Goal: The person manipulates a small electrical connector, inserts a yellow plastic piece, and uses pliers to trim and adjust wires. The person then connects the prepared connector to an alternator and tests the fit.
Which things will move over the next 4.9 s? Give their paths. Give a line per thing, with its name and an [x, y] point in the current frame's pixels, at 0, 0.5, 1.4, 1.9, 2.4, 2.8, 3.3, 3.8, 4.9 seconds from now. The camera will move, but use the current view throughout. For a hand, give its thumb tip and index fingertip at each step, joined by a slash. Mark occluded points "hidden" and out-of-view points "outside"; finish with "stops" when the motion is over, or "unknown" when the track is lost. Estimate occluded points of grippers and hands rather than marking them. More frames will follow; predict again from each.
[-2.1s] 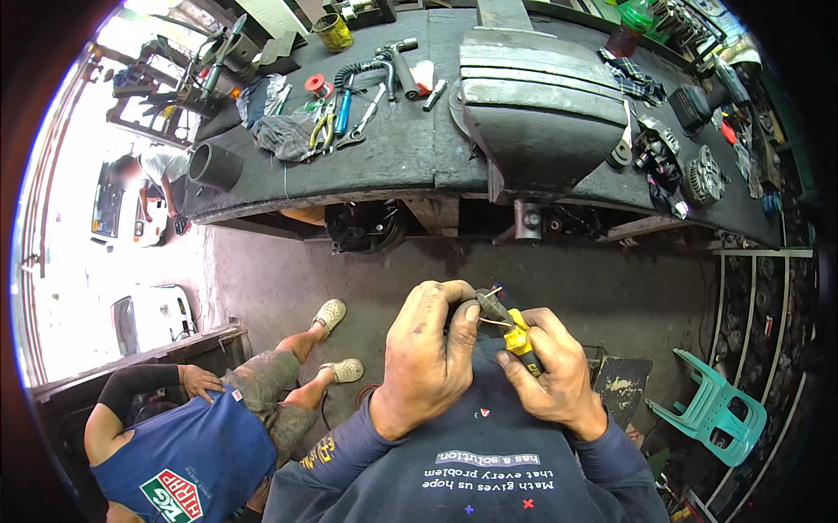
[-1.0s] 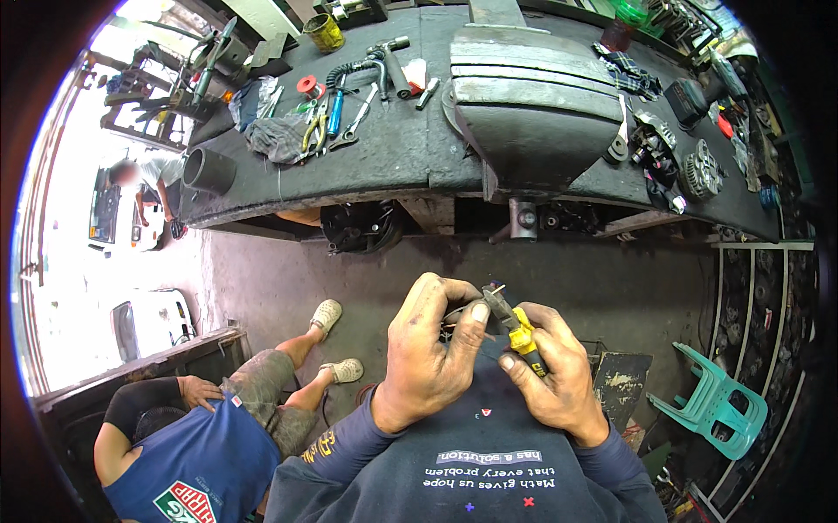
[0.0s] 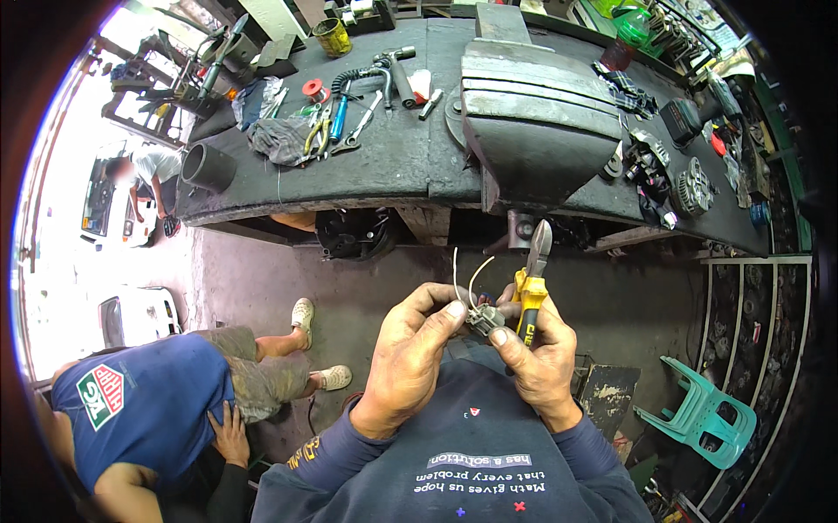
yellow-handled cutting pliers: [532, 285] [538, 293] [545, 306] [587, 323] [569, 314] [563, 325] [565, 317] [564, 325] [567, 326]
small gray electrical connector with two wires: [482, 318] [486, 327] [495, 330] [512, 269] [533, 279] [534, 279] [531, 283] [534, 289] [534, 301]
left hand: [451, 300]/[467, 295] [462, 322]/[465, 312] [477, 293]/[481, 279] [517, 292]/[517, 280] [517, 289]/[528, 278] [514, 288]/[530, 278] [512, 291]/[526, 282] [520, 299]/[533, 284] [519, 300]/[536, 290]
right hand: [487, 336]/[495, 313] [490, 349]/[499, 320] [496, 351]/[509, 324] [554, 348]/[568, 329] [560, 347]/[578, 321] [550, 355]/[560, 325] [553, 344]/[570, 316] [552, 360]/[553, 333] [557, 348]/[572, 327]

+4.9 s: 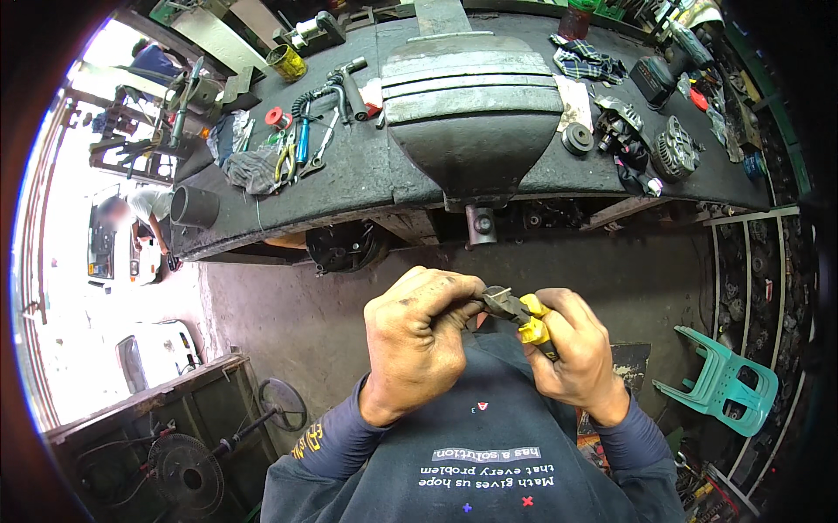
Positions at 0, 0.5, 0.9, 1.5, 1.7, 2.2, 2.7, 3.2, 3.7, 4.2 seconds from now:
yellow-handled cutting pliers: [532, 320] [534, 324] [527, 318] [527, 324] [529, 325] [548, 311] [525, 309] [522, 311] [515, 325] [518, 324]
small gray electrical connector with two wires: [479, 302] [481, 308] [473, 300] [473, 304] [474, 308] [459, 331] [457, 339] [459, 339] [458, 328] [464, 323]
right hand: [525, 344]/[536, 321] [520, 359]/[519, 334] [530, 342]/[538, 320] [513, 359]/[512, 336] [514, 363]/[510, 340] [530, 341]/[537, 320] [522, 336]/[526, 307] [523, 336]/[528, 310] [499, 357]/[505, 333] [506, 361]/[505, 332]

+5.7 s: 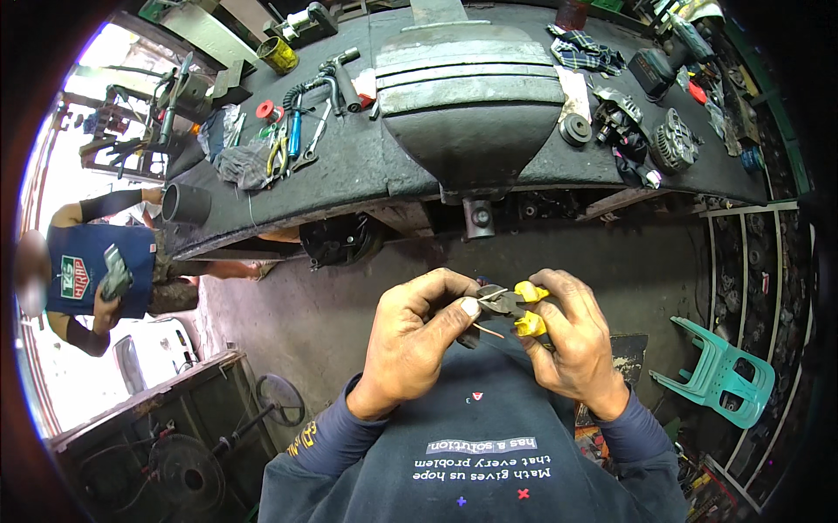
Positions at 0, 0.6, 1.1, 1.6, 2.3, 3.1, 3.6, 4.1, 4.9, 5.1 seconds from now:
yellow-handled cutting pliers: [528, 309] [523, 324] [525, 321] [528, 331] [576, 296] [547, 299] [543, 298] [570, 319] stops
small gray electrical connector with two wires: [469, 332] [469, 333] [479, 308] [479, 308] [475, 322] [505, 323] [504, 322] [511, 299] [543, 295] [542, 290]
left hand: [476, 301]/[482, 299] [476, 305]/[481, 296] [471, 302]/[471, 296] [469, 312]/[474, 304] [458, 281]/[470, 279] [488, 308]/[490, 300] [481, 309]/[486, 294] [511, 296]/[507, 286] [534, 284]/[544, 276] [529, 282]/[542, 275]
right hand: [524, 334]/[532, 303] [506, 362]/[502, 341] [512, 354]/[518, 324] [516, 367]/[513, 347] [541, 331]/[543, 316] [496, 348]/[504, 313] [491, 343]/[501, 311] [543, 340]/[552, 320] [571, 346]/[585, 322] [564, 347]/[572, 321]

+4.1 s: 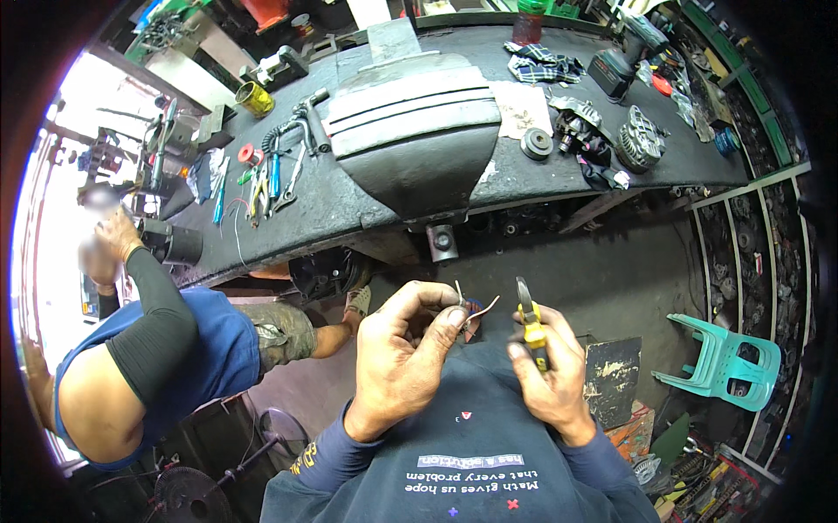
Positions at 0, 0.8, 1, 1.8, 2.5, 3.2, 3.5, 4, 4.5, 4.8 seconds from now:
yellow-handled cutting pliers: [533, 328] [539, 324] [537, 328] [542, 317] [542, 333] [534, 346] [550, 328] [536, 333] [541, 349] [535, 346]
small gray electrical connector with two wires: [461, 314] [492, 307] [491, 303] [495, 304] [495, 323] [491, 331] [478, 331] [487, 334] stops
left hand: [460, 311]/[457, 302] [483, 298]/[490, 289] [479, 297]/[488, 288] [485, 300]/[493, 292] [488, 310]/[496, 302] [491, 322]/[498, 315] [480, 317]/[486, 309] [487, 323]/[489, 314] [490, 331]/[500, 325] [491, 328]/[499, 323]
right hand: [508, 351]/[514, 331] [537, 354]/[548, 330] [527, 356]/[532, 330] [535, 344]/[549, 319] [533, 371]/[521, 350] [556, 368]/[515, 367] [545, 349]/[548, 327] [530, 361]/[538, 329] [532, 384]/[524, 366] [536, 374]/[516, 362]

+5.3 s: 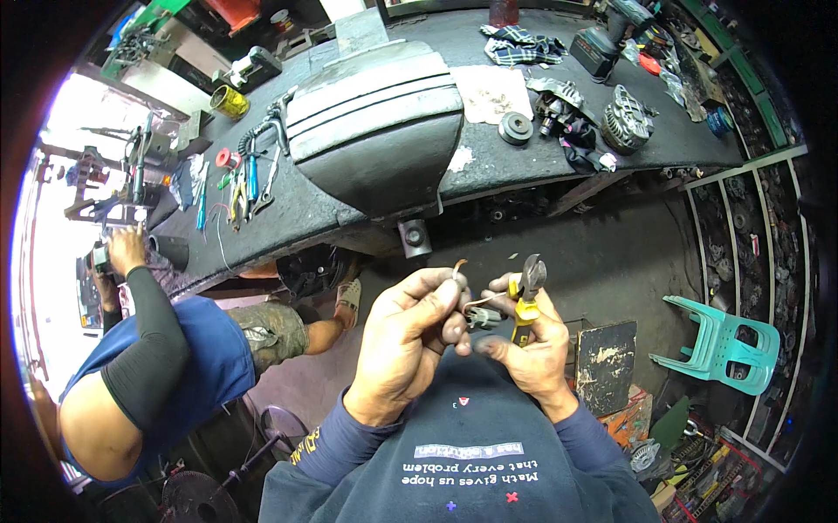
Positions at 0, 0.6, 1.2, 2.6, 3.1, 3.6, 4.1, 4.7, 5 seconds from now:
yellow-handled cutting pliers: [524, 303] [520, 285] [478, 290] [481, 335] [491, 325] [491, 335] [475, 340] [465, 336] [464, 337]
small gray electrical connector with two wires: [481, 315] [481, 305] [452, 313] [459, 359] [457, 355] [413, 315] [410, 312] [410, 306] [392, 312]
left hand: [443, 284]/[457, 277] [454, 299]/[457, 288] [421, 288]/[420, 263] [443, 336]/[466, 329] [430, 325]/[441, 321] [428, 315]/[427, 305] [423, 330]/[404, 295] [417, 314]/[414, 305] [405, 310]/[404, 301]
right hand: [476, 346]/[485, 298] [475, 326]/[478, 291] [450, 338]/[464, 295] [447, 372]/[468, 326] [448, 376]/[472, 337] [484, 365]/[494, 331] [459, 367]/[471, 348] [454, 360]/[467, 342] [453, 356]/[463, 333]

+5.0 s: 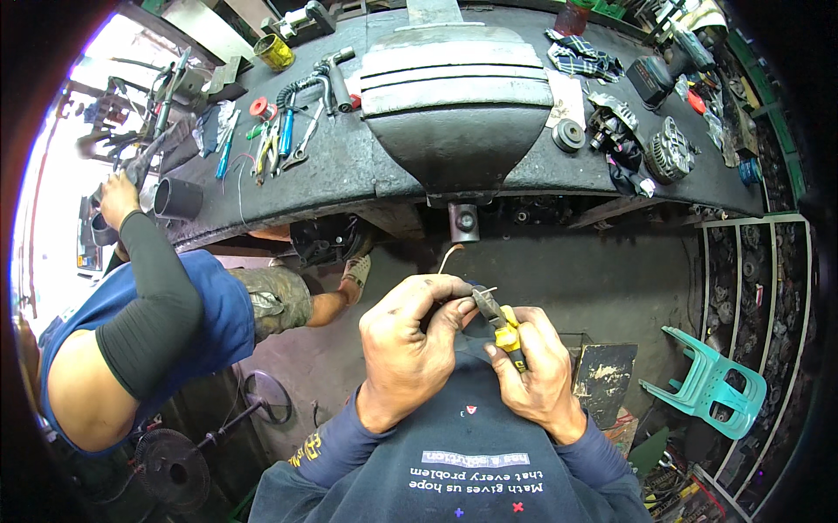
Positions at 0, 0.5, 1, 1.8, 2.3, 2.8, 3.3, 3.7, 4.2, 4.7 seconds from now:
yellow-handled cutting pliers: [505, 332] [508, 321] [498, 318] [514, 302] [505, 303] [497, 311] [457, 310] [557, 187] [483, 42] [483, 42]
small gray electrical connector with two wires: [448, 295] [447, 283] [442, 277] [462, 268] [454, 264] [436, 272] [416, 281] [302, 317] [296, 322] [346, 393]
left hand: [461, 295]/[463, 286] [458, 292]/[459, 285] [441, 281]/[449, 274] [462, 281]/[465, 267] [462, 284]/[464, 271] [451, 283]/[456, 276] [418, 278]/[422, 268] [283, 306]/[291, 299] [261, 314]/[263, 296] [321, 452]/[310, 433]
right hand: [490, 350]/[506, 328] [493, 343]/[509, 318] [481, 348]/[490, 325] [494, 322]/[509, 301] [493, 332]/[483, 318] [496, 341]/[472, 329] [481, 327]/[442, 332] [520, 205]/[523, 194] [425, 133]/[433, 84] [361, 413]/[341, 392]

